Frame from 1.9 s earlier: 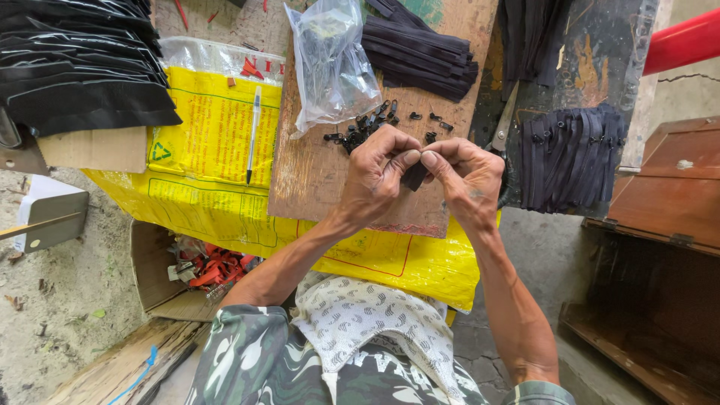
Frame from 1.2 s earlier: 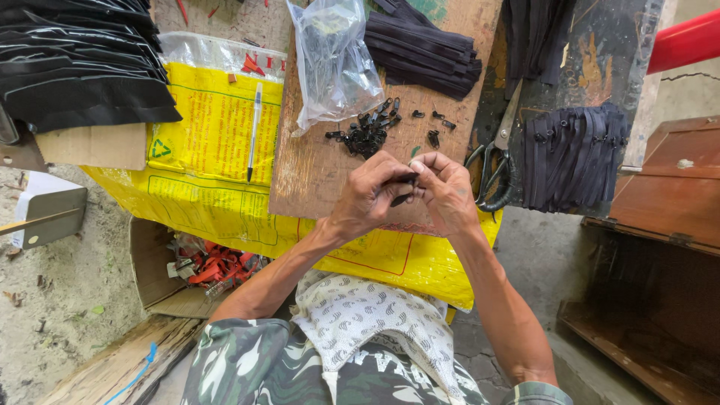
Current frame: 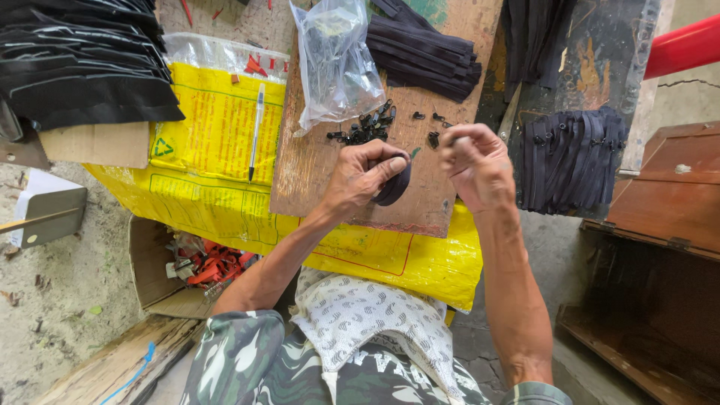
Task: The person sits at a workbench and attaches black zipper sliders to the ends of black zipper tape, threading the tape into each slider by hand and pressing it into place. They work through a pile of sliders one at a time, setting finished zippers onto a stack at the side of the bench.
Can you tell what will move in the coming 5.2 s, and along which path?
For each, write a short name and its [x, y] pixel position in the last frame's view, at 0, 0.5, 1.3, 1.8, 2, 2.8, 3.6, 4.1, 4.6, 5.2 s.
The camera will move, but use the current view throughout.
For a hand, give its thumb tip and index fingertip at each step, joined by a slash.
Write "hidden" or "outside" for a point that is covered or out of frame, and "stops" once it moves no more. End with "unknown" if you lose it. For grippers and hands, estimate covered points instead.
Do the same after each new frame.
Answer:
black zipper tape: [395, 186] [402, 203] [400, 201] [399, 189] [391, 187] [397, 200] [397, 193] stops
black zipper slider: [459, 141] [425, 168] [420, 173] [412, 157] [398, 153] [399, 183] [409, 173] stops
left hand: [403, 162]/[408, 159] [414, 176]/[419, 179] [413, 177]/[416, 178] [406, 165]/[408, 170] [396, 163]/[397, 168] [394, 189]/[394, 190] [399, 175]/[404, 175] stops
right hand: [456, 142]/[454, 133] [432, 168]/[430, 160] [425, 173]/[424, 167] [427, 162]/[425, 148] [410, 167]/[410, 149] [404, 196]/[407, 168] [410, 181]/[411, 165] stops

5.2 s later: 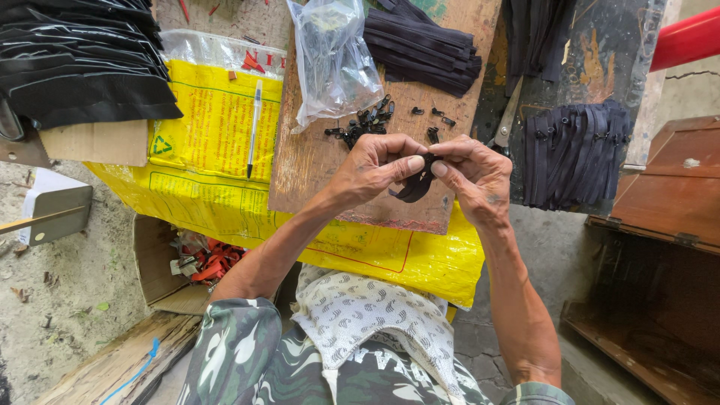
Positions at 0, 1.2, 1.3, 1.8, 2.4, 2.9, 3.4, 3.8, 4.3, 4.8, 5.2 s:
black zipper tape: [417, 185] [418, 186] [418, 186] [412, 181] [404, 184] [398, 178] [389, 186] [383, 178] [535, 158] [518, 163] hidden
black zipper slider: [430, 159] [429, 160] [429, 161] [422, 157] [413, 163] [404, 164] [395, 171] hidden hidden hidden hidden
left hand: [419, 162]/[427, 159] [419, 163]/[424, 163] [421, 162]/[424, 164] [413, 157]/[415, 162] [405, 164]/[404, 169] [397, 161]/[400, 162] [393, 159]/[392, 165] [384, 148]/[386, 154] [400, 155]/[402, 150] [389, 162]/[391, 159] [395, 165]/[397, 162]
right hand: [434, 167]/[436, 149] [432, 168]/[433, 152] [433, 167]/[434, 153] [427, 161]/[432, 149] [414, 164]/[418, 166] [401, 177]/[415, 168] [398, 172]/[398, 166] [386, 179]/[391, 171] [541, 155]/[563, 136] [527, 156]/[529, 150] [509, 134]/[510, 128]

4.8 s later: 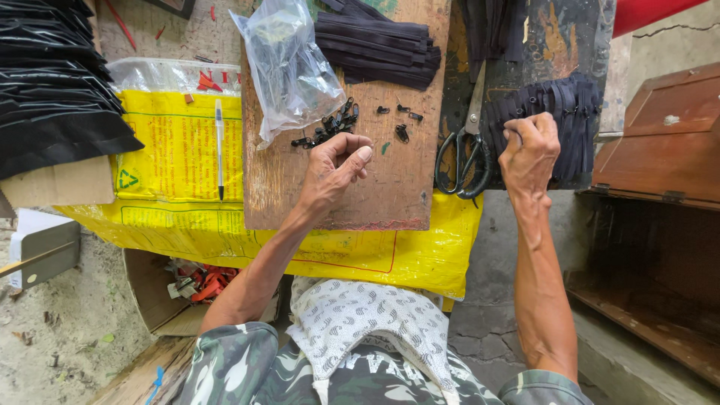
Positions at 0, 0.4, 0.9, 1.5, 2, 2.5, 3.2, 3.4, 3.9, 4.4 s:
black zipper tape: hidden hidden [396, 50] [417, 176] [406, 174] [407, 179] [398, 200] [389, 187] [359, 182] [356, 184]
left hand: [368, 151]/[370, 148] [374, 153]/[376, 150] [378, 156]/[380, 149] [400, 153]/[399, 141] [409, 156]/[409, 149] [409, 156]/[409, 154] [404, 182]/[405, 176] [391, 175]/[391, 173] [359, 160]/[356, 164] [355, 159]/[355, 166]
right hand: [507, 125]/[507, 118] [485, 104]/[485, 97] [413, 50]/[422, 41] [423, 147]/[439, 114] [421, 154]/[419, 148] [418, 156]/[417, 152] [415, 158]/[412, 160] [410, 151]/[405, 147] [379, 121]/[364, 104] [396, 121]/[388, 118]

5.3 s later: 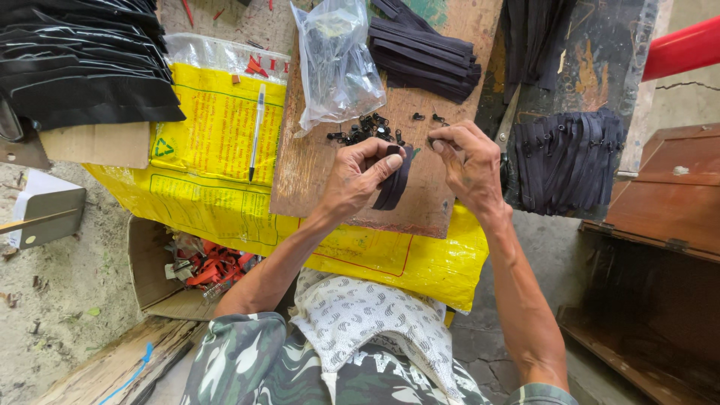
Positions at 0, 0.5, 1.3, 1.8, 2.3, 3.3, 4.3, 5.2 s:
black zipper tape: [394, 182] [412, 186] [409, 195] [408, 194] [406, 192] [420, 182] [414, 188] [417, 182]
black zipper slider: [433, 142] [458, 145] [431, 163] [428, 163] [425, 160] [420, 158] [420, 169] [426, 165]
left hand: [398, 159]/[403, 157] [417, 163]/[423, 160] [419, 169]/[420, 173] [420, 166]/[421, 169] [418, 164]/[420, 166] [413, 167]/[414, 170] [414, 173]/[414, 173] [418, 169]/[418, 169]
right hand: [435, 144]/[432, 134] [464, 150]/[458, 142] [437, 162]/[438, 151] [437, 161]/[437, 152] [430, 163]/[430, 155] [436, 178]/[435, 142] [423, 183]/[421, 171] [429, 175]/[429, 158]

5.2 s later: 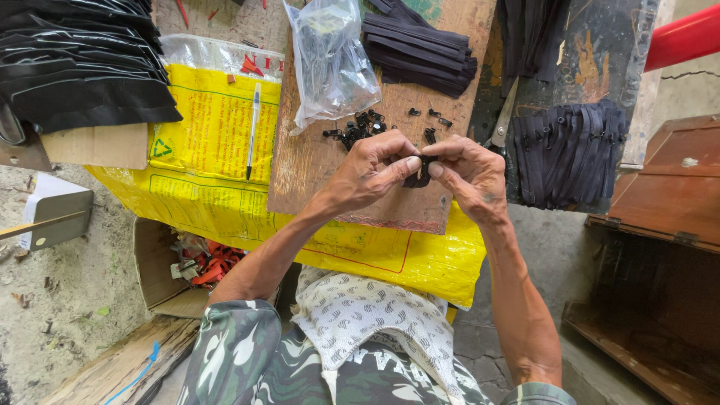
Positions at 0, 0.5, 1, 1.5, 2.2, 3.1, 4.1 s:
black zipper tape: [417, 177] [413, 181] [412, 182] [416, 183] [421, 177] [412, 172] [405, 168]
left hand: [418, 163]/[417, 163] [415, 161]/[421, 161] [415, 159]/[421, 161] [420, 160]/[419, 165] [425, 154]/[425, 158] [416, 140]/[414, 150] [413, 132]/[409, 145]
right hand: [429, 169]/[429, 152] [430, 167]/[430, 148] [430, 166]/[430, 149] [428, 163]/[431, 158] [438, 149]/[441, 157] [425, 160]/[428, 147] [420, 158]/[420, 154]

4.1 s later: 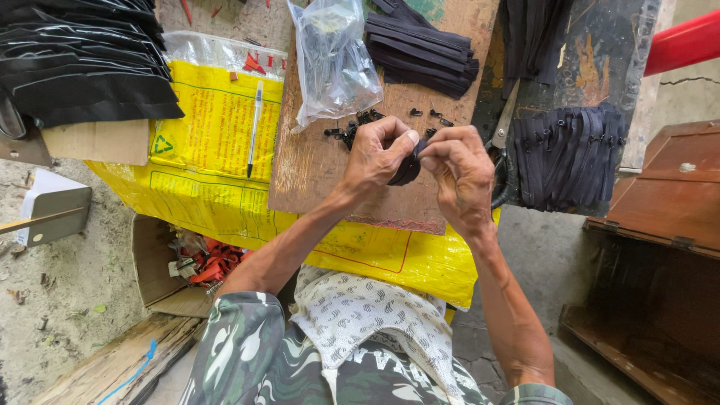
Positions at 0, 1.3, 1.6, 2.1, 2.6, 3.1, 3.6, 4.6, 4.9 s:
black zipper tape: [407, 168] [538, 154] [529, 152] hidden hidden hidden hidden hidden hidden
black zipper tape: hidden hidden hidden hidden [416, 36] [417, 37] [414, 148] [415, 174] [414, 176]
left hand: [416, 133]/[412, 145] [395, 146]/[399, 137] [389, 145]/[392, 137] [386, 142]/[391, 136] [384, 141]/[388, 136] [396, 128]/[398, 115] [417, 146]/[420, 139] [422, 147]/[423, 140] [419, 146]/[416, 146]
right hand: [423, 158]/[423, 155] [539, 145]/[555, 128] [527, 143]/[524, 129] [480, 78]/[481, 69] [420, 47]/[423, 14] [431, 70]/[441, 62] [434, 135]/[440, 117] [430, 147]/[431, 142] [428, 147]/[425, 146]

